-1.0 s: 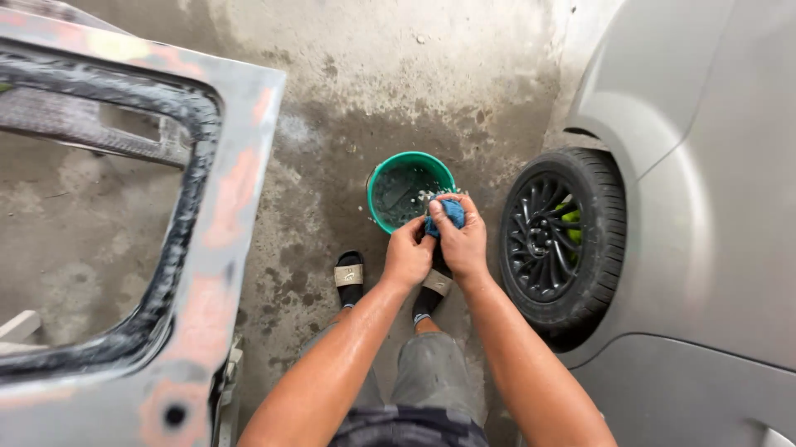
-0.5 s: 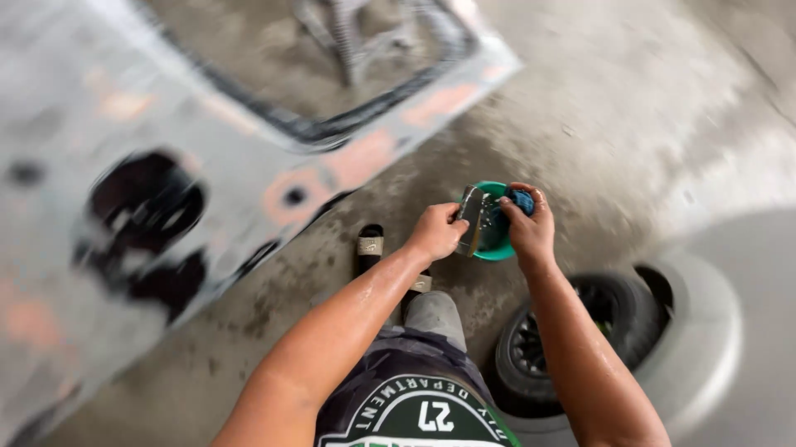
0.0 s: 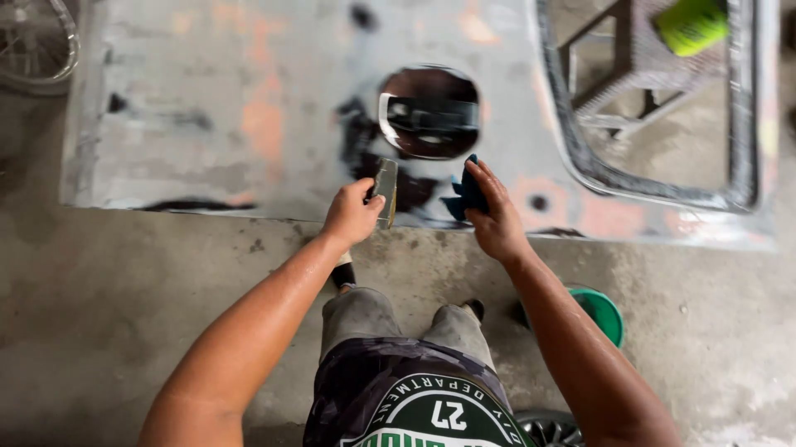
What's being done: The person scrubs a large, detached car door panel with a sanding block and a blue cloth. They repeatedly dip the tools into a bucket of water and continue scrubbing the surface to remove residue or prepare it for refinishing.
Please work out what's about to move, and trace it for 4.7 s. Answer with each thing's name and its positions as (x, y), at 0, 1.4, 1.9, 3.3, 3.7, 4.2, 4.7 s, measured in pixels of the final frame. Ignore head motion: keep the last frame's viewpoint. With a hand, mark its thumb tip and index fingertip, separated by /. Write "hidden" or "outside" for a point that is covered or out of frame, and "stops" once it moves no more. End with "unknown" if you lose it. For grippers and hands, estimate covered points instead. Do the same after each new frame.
blue cloth: (469, 190) (318, 61) outside (120, 131) (87, 20) (80, 119) outside
dark sanding block: (386, 192) (245, 105) (210, 137) (62, 115) outside outside outside
left hand: (382, 198)/(381, 191) (244, 109)/(246, 102) (211, 142)/(213, 138) (57, 118)/(62, 116) outside outside outside
right hand: (468, 212)/(468, 167) (344, 69)/(347, 30) (275, 10)/outside (77, 159)/(96, 117) (47, 37)/(77, 3) (42, 120)/(85, 106) outside

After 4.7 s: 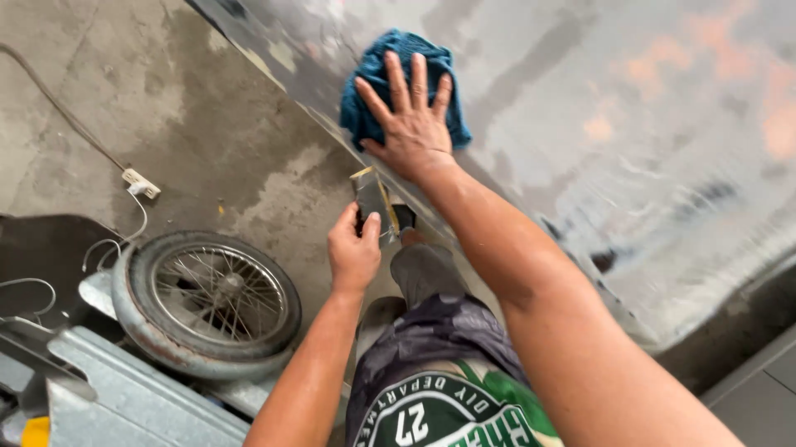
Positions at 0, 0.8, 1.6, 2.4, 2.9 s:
blue cloth: (403, 92) (622, 177) (661, 73) (788, 73) (781, 73)
dark sanding block: (374, 205) (401, 19) (563, 45) outside outside
left hand: (375, 214)/(372, 200) (378, 44)/outside (535, 103)/(562, 52) outside outside
right hand: (363, 152)/(358, 85) (577, 179)/(639, 171) (608, 101)/(657, 55) (736, 63)/outside (736, 70)/(787, 72)

